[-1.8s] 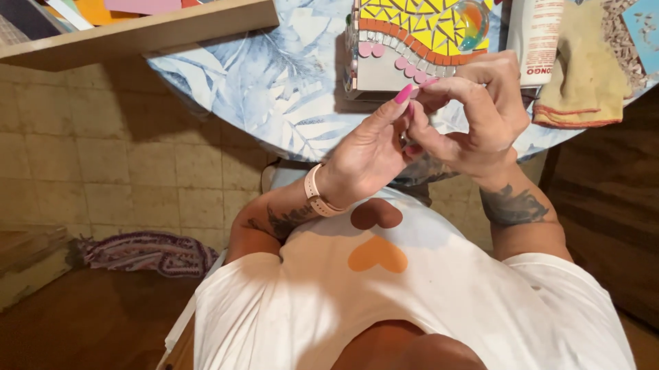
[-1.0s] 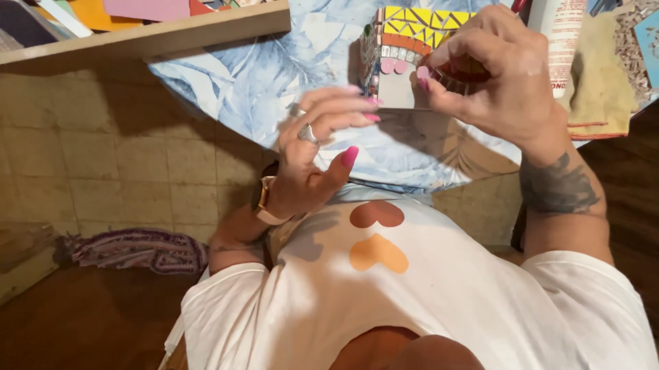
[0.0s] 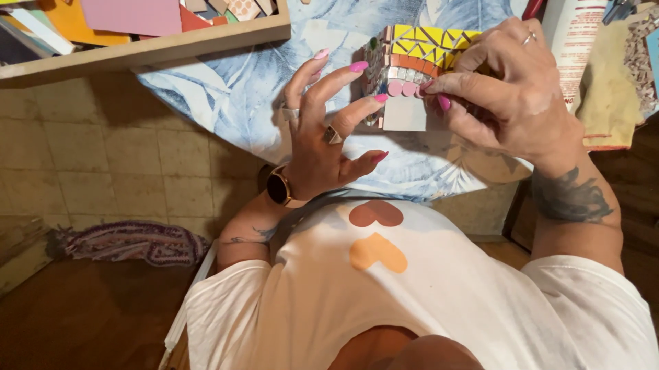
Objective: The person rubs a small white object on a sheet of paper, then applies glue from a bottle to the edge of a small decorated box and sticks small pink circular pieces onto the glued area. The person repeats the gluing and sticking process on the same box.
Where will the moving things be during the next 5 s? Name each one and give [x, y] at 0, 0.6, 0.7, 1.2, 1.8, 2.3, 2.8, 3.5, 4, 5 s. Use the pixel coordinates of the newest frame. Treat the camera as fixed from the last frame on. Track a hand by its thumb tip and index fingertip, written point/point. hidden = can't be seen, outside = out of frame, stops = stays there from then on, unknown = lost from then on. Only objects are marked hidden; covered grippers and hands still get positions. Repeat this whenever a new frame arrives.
white glue bottle: [573, 46] [573, 46] [573, 46] [573, 46] [573, 46] [573, 46] [573, 46] [573, 46] [573, 46] [640, 134]
small pink circular piece: [432, 103] [432, 103] [432, 103] [432, 103] [432, 103] [432, 103] [432, 103] [435, 106] [449, 136] [478, 196]
left hand: [382, 154]/[380, 100] [386, 162]/[387, 101] [387, 161]/[385, 99] [384, 172]/[387, 109] [403, 184]/[406, 109] [402, 181]/[399, 108] [403, 179]/[395, 107] [397, 207]/[393, 126] [453, 234]/[452, 202] [485, 206]/[474, 197]
right hand: [443, 92]/[429, 82] [444, 95]/[428, 85] [445, 91]/[432, 87] [450, 76]/[435, 70] [439, 78]/[420, 74] [454, 72]/[435, 68] [481, 80]/[462, 78] [431, 105]/[455, 98] [449, 229]/[472, 216] [648, 150]/outside

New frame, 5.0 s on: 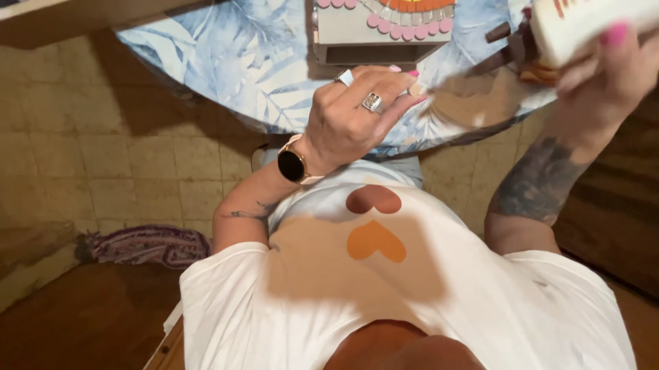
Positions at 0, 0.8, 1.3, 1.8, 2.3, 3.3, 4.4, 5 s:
white glue bottle: [595, 18] [590, 73] [590, 82] [590, 90] outside outside stops
small pink circular piece: [416, 89] [425, 87] [427, 81] [423, 84] [405, 91] [368, 14] outside outside
left hand: [421, 95]/[405, 82] [432, 94]/[415, 82] [434, 86]/[416, 75] [431, 90]/[413, 79] [395, 96]/[423, 98] [355, 22]/[373, 34] [341, 61]/outside [348, 56]/outside
right hand: [602, 29]/outside [549, 107]/[657, 91] [564, 110]/[591, 80] [609, 131]/[613, 80] [495, 5]/outside [365, 14]/[382, 0] outside outside

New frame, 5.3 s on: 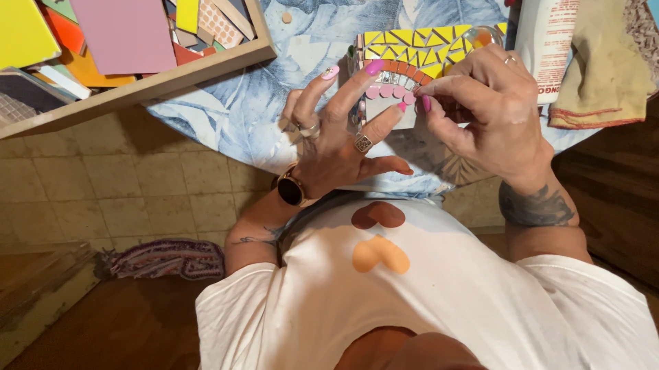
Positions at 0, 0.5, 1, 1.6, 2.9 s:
left hand: [412, 177]/[399, 107] [413, 173]/[397, 109] [414, 174]/[401, 106] [411, 177]/[399, 109] [396, 185]/[389, 115]
right hand: [428, 95]/[428, 88] [426, 99]/[426, 90] [425, 101]/[419, 95] [429, 96]/[424, 89] [465, 70]/[453, 65]

